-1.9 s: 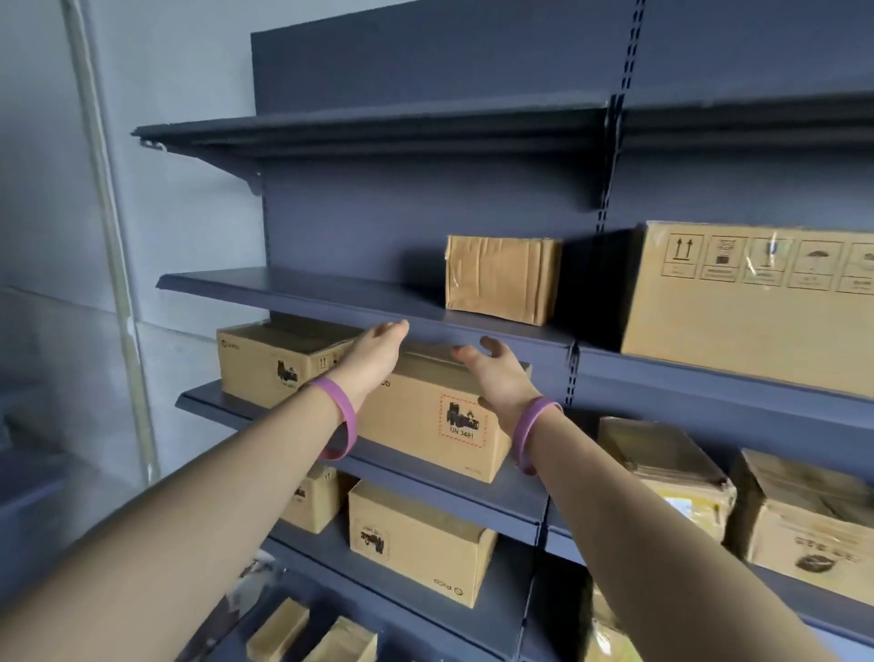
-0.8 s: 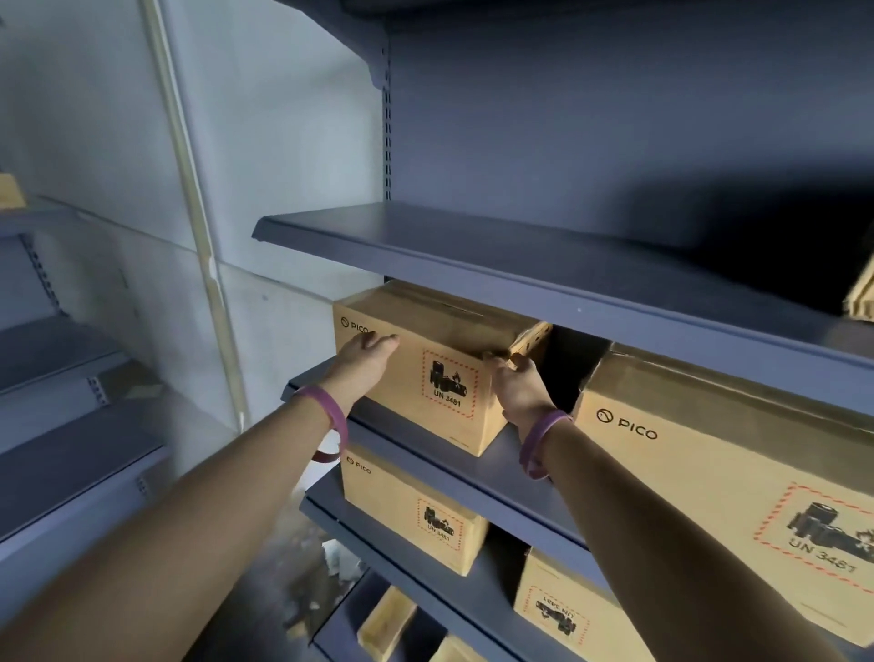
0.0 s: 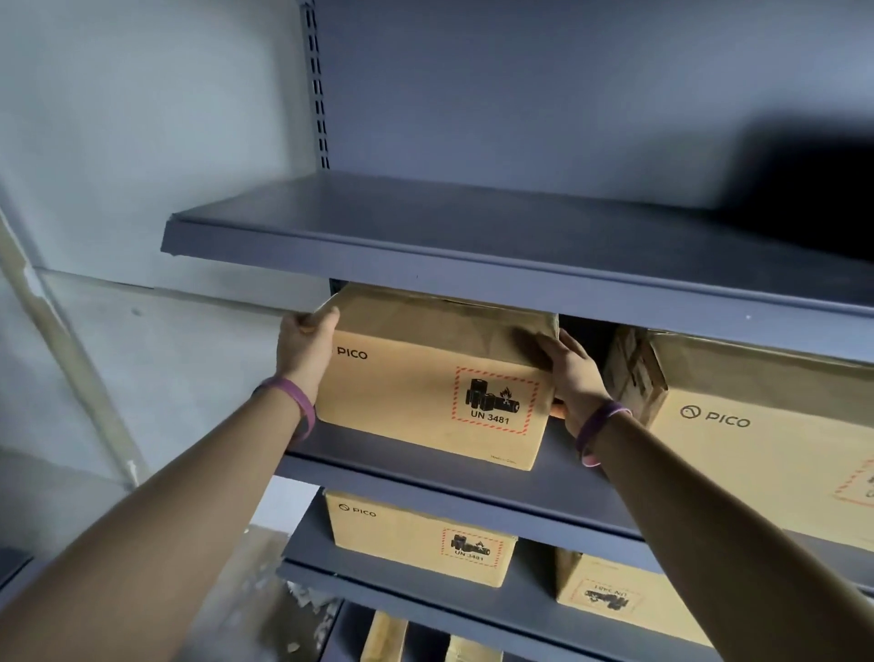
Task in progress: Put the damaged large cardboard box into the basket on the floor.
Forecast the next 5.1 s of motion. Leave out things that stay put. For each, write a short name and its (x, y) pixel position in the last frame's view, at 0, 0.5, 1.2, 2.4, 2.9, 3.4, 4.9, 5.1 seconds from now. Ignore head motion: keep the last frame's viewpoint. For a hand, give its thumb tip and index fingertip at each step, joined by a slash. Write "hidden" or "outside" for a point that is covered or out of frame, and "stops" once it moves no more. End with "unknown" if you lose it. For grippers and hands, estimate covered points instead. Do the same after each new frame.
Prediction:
PICO cardboard box marked 20, with shipping labels: (437, 375) (440, 396) outside outside outside outside outside outside
left hand: (333, 307)/(320, 319) (322, 337)/(303, 349) outside unknown
right hand: (540, 338)/(547, 326) (554, 364)/(538, 360) outside outside outside outside outside unknown

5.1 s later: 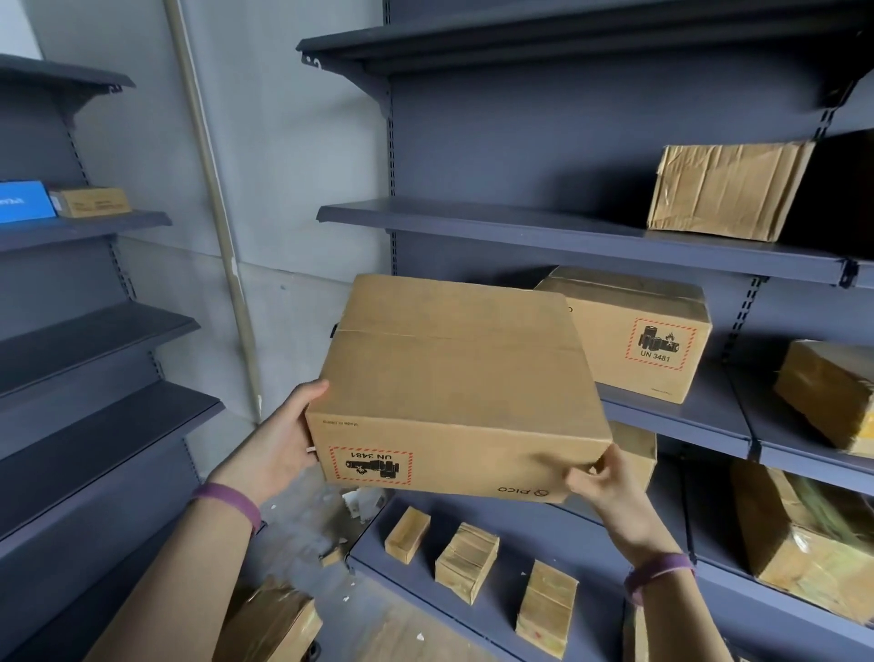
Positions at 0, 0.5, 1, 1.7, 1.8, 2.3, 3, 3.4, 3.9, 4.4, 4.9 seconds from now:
PICO cardboard box marked 20, with shipping labels: (459, 389) (467, 395) (461, 372) (448, 355) (450, 358) (445, 373) (409, 368) (425, 372) (438, 360) (421, 348) (424, 385)
left hand: (332, 382)/(355, 383) (336, 470)/(357, 420) (373, 458)/(364, 423) (351, 444)/(335, 411) (349, 444)/(343, 399) (331, 401)/(348, 390) (294, 385)/(319, 381) (360, 384)/(385, 385) (339, 372)/(369, 378) (345, 386)/(350, 372) (323, 383)/(341, 373)
right hand: (549, 474)/(561, 429) (557, 438)/(586, 403) (543, 462)/(576, 419) (575, 409)/(549, 396) (569, 401)/(544, 395) (540, 417)/(542, 407) (532, 393)/(496, 383) (491, 414)/(470, 404) (565, 394)/(530, 382) (555, 389)/(510, 380) (522, 397)/(484, 399)

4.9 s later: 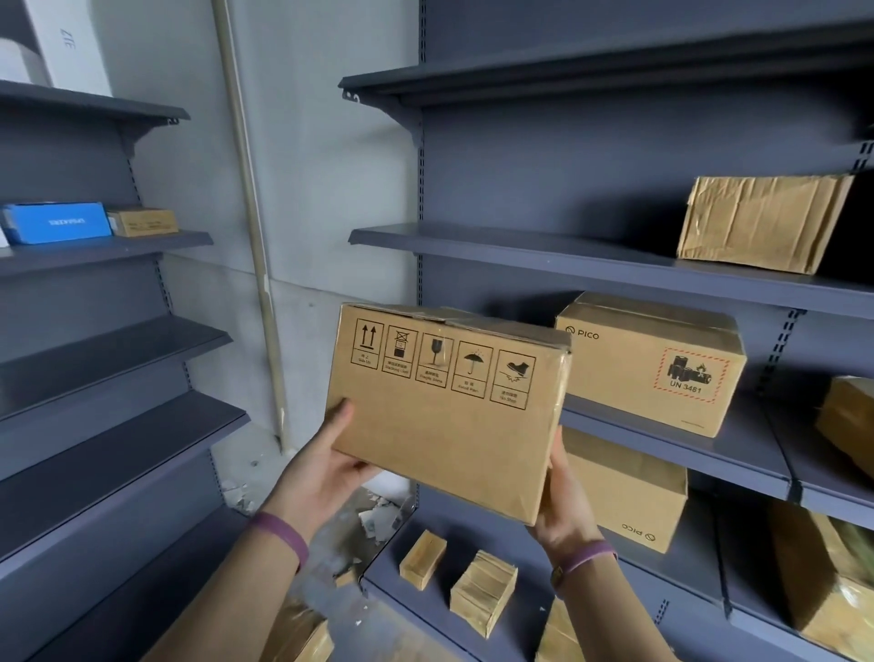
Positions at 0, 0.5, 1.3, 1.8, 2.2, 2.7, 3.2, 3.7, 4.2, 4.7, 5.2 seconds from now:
PICO cardboard box marked 20, with shipping labels: (449, 408) (444, 395) (456, 372) (443, 393) (462, 380) (487, 382) (469, 385) (489, 404) (526, 415) outside hidden
left hand: (353, 403)/(370, 393) (335, 393)/(370, 390) (348, 397)/(356, 392) (311, 396)/(339, 404) (392, 392)/(388, 389) (442, 417)/(414, 353) (397, 417)/(398, 361) (409, 384)/(421, 372) (427, 344)/(470, 377) (728, 434)/(778, 493) outside
right hand: (548, 425)/(508, 425) (526, 425)/(497, 419) (557, 411)/(567, 408) (579, 404)/(537, 392) (558, 416)/(540, 403) (517, 429)/(564, 403) (603, 403)/(562, 396) (599, 397)/(558, 405) (660, 426)/(613, 423) outside unknown

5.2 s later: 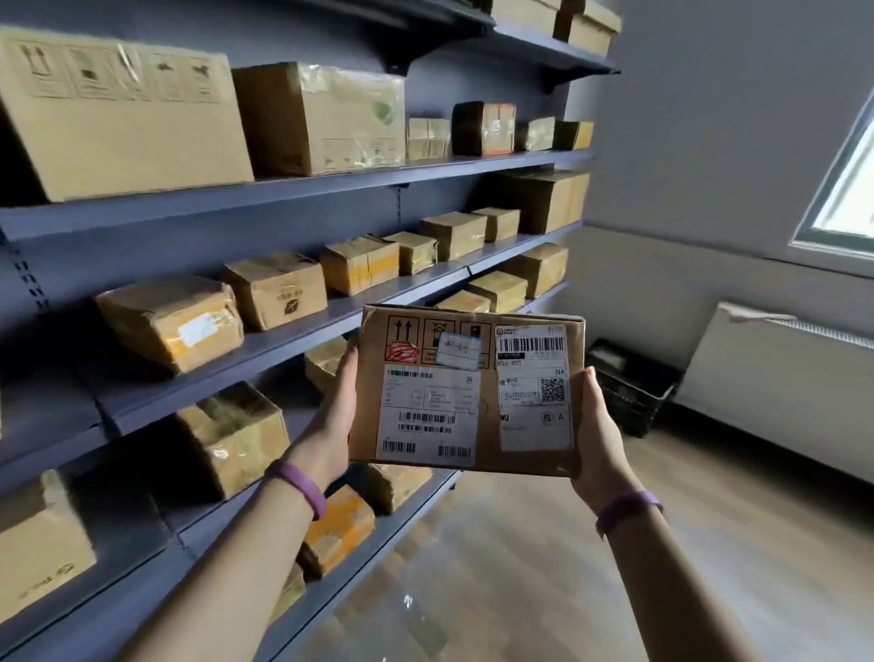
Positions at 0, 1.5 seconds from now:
PICO cardboard box marked 20, with shipping labels: (467, 390) (636, 259)
left hand: (358, 339)/(392, 371) (596, 231)/(612, 251)
right hand: (583, 368)/(540, 378) (693, 257)/(673, 261)

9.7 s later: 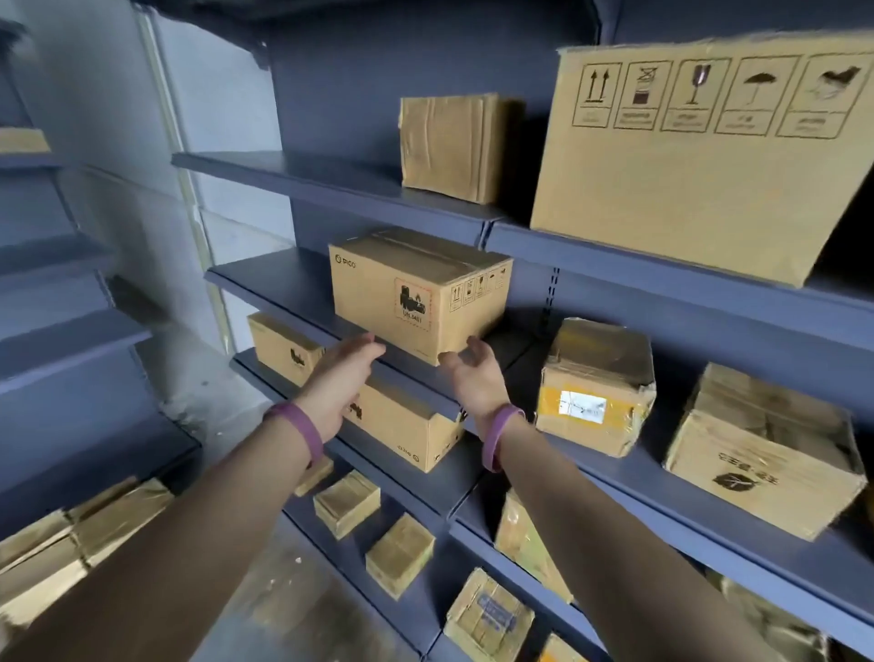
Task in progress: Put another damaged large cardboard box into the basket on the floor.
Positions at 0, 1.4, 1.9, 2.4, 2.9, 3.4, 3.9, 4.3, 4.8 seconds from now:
PICO cardboard box marked with circled 12: (419, 293) (395, 290) (328, 288) (298, 311) (295, 348) (286, 361) (268, 374) (267, 366) (268, 351)
left hand: (380, 343)/(376, 333) (338, 234)/(340, 253) (277, 202)/(277, 234) (231, 240)/(231, 258) (175, 344)/(202, 329) (165, 292)/(212, 292) (191, 337)/(192, 323) (157, 330)/(198, 330) (113, 304)/(202, 311)
right hand: (441, 350)/(471, 337) (439, 274)/(452, 277) (357, 239)/(363, 263) (334, 308)/(314, 313) (294, 340)/(343, 362) (300, 387)/(323, 387) (211, 369)/(326, 371) (245, 347)/(327, 379) (263, 415)/(310, 378)

